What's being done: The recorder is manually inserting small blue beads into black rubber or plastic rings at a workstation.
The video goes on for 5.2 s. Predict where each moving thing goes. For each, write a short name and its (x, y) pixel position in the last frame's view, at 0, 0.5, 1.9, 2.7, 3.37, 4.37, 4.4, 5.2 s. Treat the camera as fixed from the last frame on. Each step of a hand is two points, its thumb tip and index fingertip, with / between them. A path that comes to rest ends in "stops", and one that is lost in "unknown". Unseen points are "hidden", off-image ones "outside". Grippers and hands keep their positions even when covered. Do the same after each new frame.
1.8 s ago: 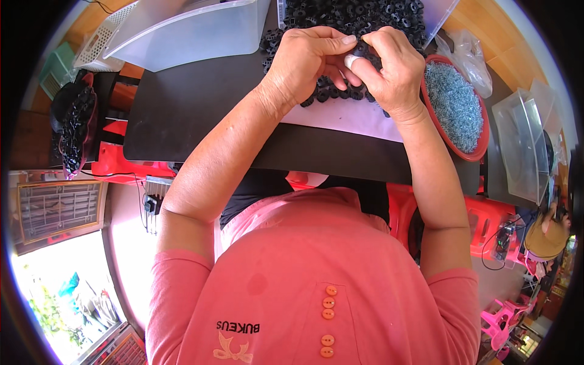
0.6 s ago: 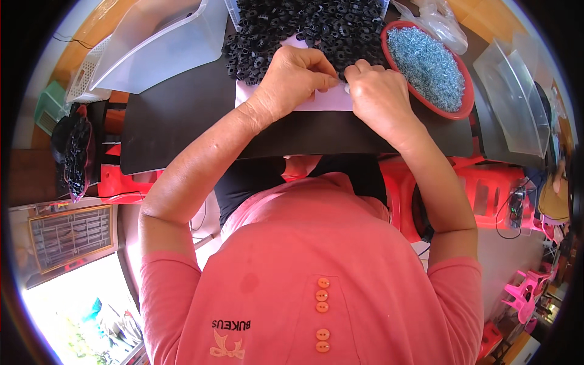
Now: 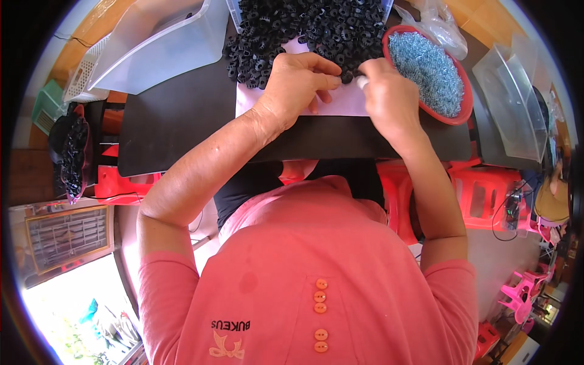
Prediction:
black plastic ring: (347, 77) (330, 54) (322, 61) stops
left hand: (338, 80)/(339, 75) (326, 49)/(328, 53) (322, 68)/(321, 59) (320, 69)/(320, 62) (316, 68)/(317, 61) stops
right hand: (364, 81)/(365, 76) (360, 82)/(357, 74) (358, 108)/(352, 104) (376, 139)/(368, 130) (375, 143)/(378, 140) (368, 159)/(376, 135) (369, 159)/(376, 136) (377, 130)/(391, 133)

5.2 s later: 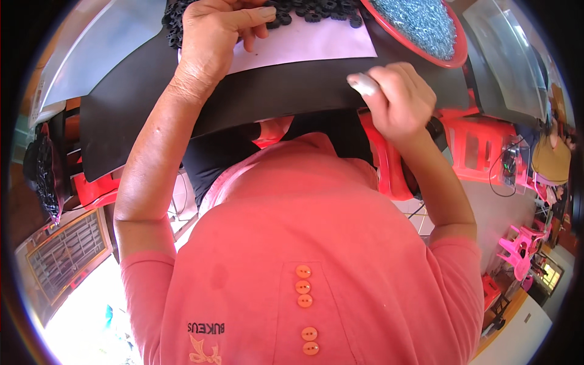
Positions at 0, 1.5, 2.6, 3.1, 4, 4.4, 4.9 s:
black plastic ring: (270, 5) (286, 13) outside outside outside outside outside
left hand: (267, 10)/(266, 5) (282, 20)/(285, 13) (264, 1)/outside outside outside outside outside
right hand: (353, 77)/(372, 79) outside (345, 2)/outside outside (275, 5)/(265, 8) (273, 7)/(265, 7) (268, 1)/outside

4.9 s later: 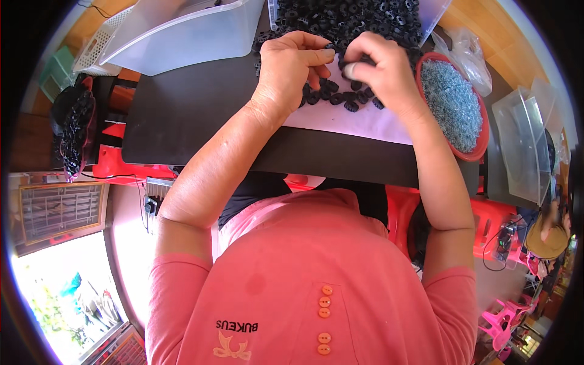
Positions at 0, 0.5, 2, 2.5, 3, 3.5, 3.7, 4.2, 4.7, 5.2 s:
black plastic ring: (329, 47) (345, 55) (352, 64) (343, 55) (345, 53) (346, 57) (345, 55) (344, 50) (343, 45) hidden
left hand: (331, 51)/(328, 48) (343, 61)/(343, 55) (349, 69)/(349, 64) (342, 60)/(342, 55) (342, 59)/(342, 55) (339, 63)/(339, 54) (338, 63)/(339, 55) (340, 65)/(337, 58) (339, 46)/(339, 48) (339, 51)/(341, 56)
right hand: (352, 69)/(354, 64) (365, 53)/(357, 56) (366, 59)/(359, 52) (354, 52)/(344, 39) (361, 54)/(345, 43) (359, 51)/(346, 43) (358, 59)/(343, 49) (358, 60)/(345, 51) (344, 61)/(347, 36) (339, 60)/(347, 52)

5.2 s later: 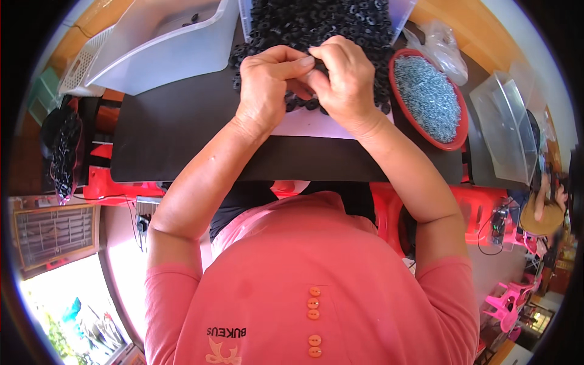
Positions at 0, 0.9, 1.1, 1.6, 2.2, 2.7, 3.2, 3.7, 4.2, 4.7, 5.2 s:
black plastic ring: hidden hidden hidden (334, 70) (331, 76) (332, 80) (334, 76) (334, 74) (326, 67) (314, 76) (302, 85)
small translucent blue bead: hidden hidden hidden hidden hidden hidden hidden (358, 68) (336, 66) (334, 64) (332, 61)
left hand: (309, 57)/(311, 61) (324, 62)/(325, 53) (332, 72)/(334, 58) (332, 77)/(338, 67) (330, 70)/(328, 69) (330, 73)/(331, 70) (334, 82)/(339, 69) (335, 80)/(336, 71) (332, 73)/(328, 72) (320, 68)/(322, 69) (326, 67)/(330, 70)
right hand: (310, 66)/(316, 58) (445, 83)/(441, 77) (450, 83)/(447, 76) (446, 83)/(442, 76) (438, 78)/(434, 71) (457, 75)/(454, 65) (457, 84)/(452, 68) (372, 63)/(365, 48) (347, 62)/(338, 45) (350, 84)/(341, 71) (339, 61)/(332, 57)

